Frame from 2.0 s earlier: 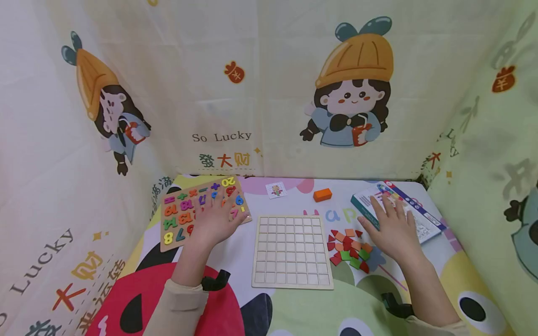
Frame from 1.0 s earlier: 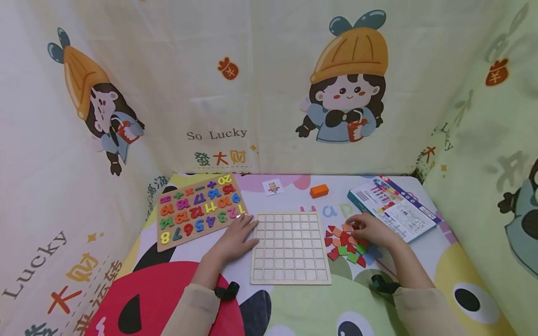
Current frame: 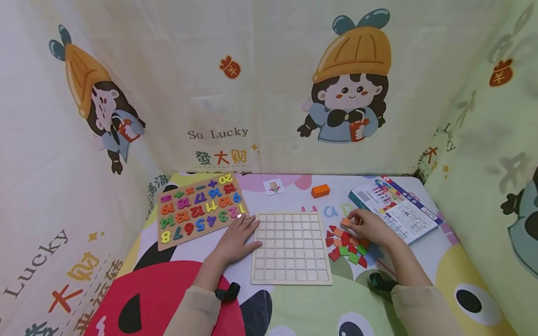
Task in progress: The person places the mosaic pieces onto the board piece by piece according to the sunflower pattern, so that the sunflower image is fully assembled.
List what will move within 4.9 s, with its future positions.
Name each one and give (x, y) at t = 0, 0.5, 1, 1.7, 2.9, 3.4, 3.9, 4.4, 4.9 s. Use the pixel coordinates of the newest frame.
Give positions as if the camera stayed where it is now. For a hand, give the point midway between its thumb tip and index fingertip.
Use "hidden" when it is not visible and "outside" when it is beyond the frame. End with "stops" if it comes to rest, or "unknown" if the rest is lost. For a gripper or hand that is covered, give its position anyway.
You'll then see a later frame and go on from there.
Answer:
orange square tile: (346, 222) (310, 218) (292, 224) (289, 225) stops
red triangle tile: (357, 229) (357, 229) (357, 229) (357, 229) hidden (356, 228) (356, 227) (337, 216) (301, 211)
right hand: (347, 225) (312, 221) (293, 227) (289, 228) (333, 217) (356, 232) (358, 232) (339, 220) (303, 215)

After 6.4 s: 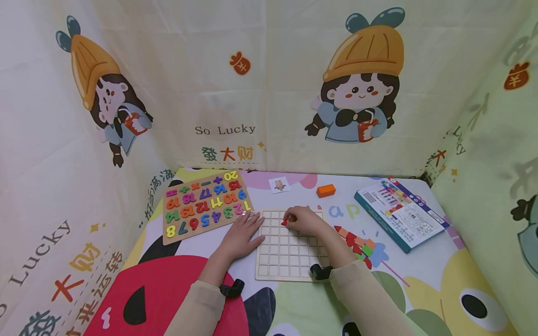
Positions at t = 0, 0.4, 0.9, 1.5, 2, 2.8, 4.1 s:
red triangle tile: (338, 229) (338, 229) (338, 229) (338, 227) (337, 224) (322, 216) (301, 221)
right hand: (284, 225) (293, 219) (330, 220) (338, 232) (337, 229) (321, 220) (300, 225)

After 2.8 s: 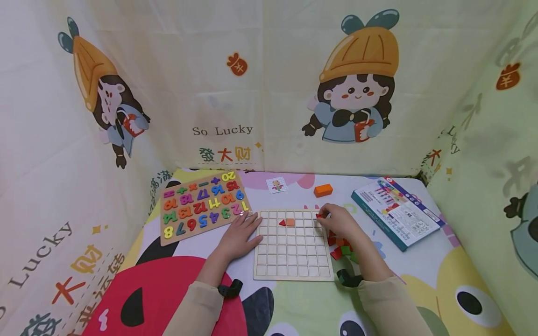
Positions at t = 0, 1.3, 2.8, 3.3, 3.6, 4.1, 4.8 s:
red triangle tile: (319, 216) (299, 221) stops
orange square tile: (340, 231) (340, 231) (340, 231) (340, 231) (341, 230) (339, 227) (310, 223)
right hand: (318, 220) (298, 225) (339, 223) (342, 233) (342, 234) (339, 231) (311, 225)

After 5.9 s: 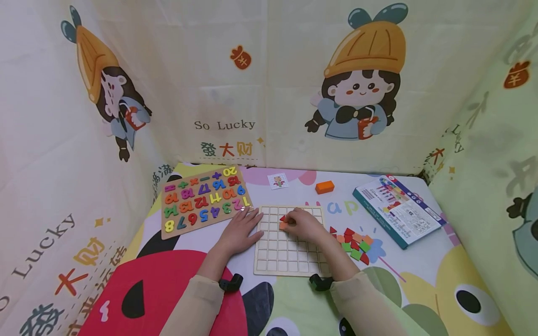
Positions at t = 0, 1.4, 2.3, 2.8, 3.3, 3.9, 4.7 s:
orange square tile: (340, 238) (340, 238) (340, 237) (340, 237) (342, 235) (334, 227) (298, 225)
right hand: (283, 227) (339, 226) (342, 238) (341, 237) (342, 237) (333, 230) (297, 227)

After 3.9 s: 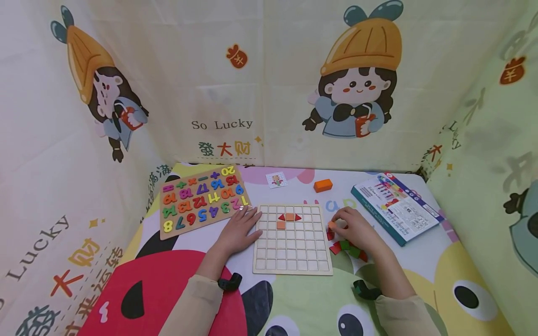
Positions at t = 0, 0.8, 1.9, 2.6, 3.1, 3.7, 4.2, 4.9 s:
orange square tile: (332, 225) (296, 224) (291, 225) stops
orange square tile: (357, 235) (357, 235) (357, 235) (357, 235) (357, 235) (358, 234) (357, 232) (351, 226)
right hand: (331, 228) (295, 226) (290, 227) (329, 225) (357, 233) (359, 237) (360, 236) (354, 229)

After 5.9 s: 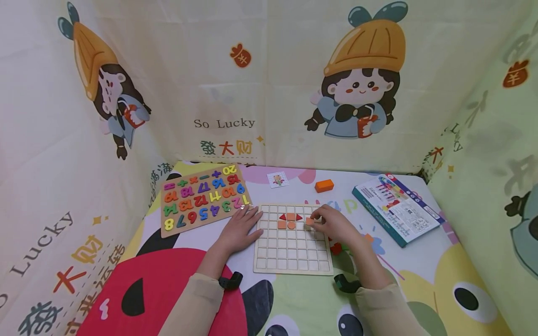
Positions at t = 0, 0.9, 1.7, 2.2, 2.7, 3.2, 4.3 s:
red triangle tile: (332, 229) (332, 229) (332, 229) (332, 229) (332, 229) (332, 228) (313, 223)
right hand: (310, 224) (301, 228) (313, 223) (342, 223) (336, 229) (334, 230) (314, 225)

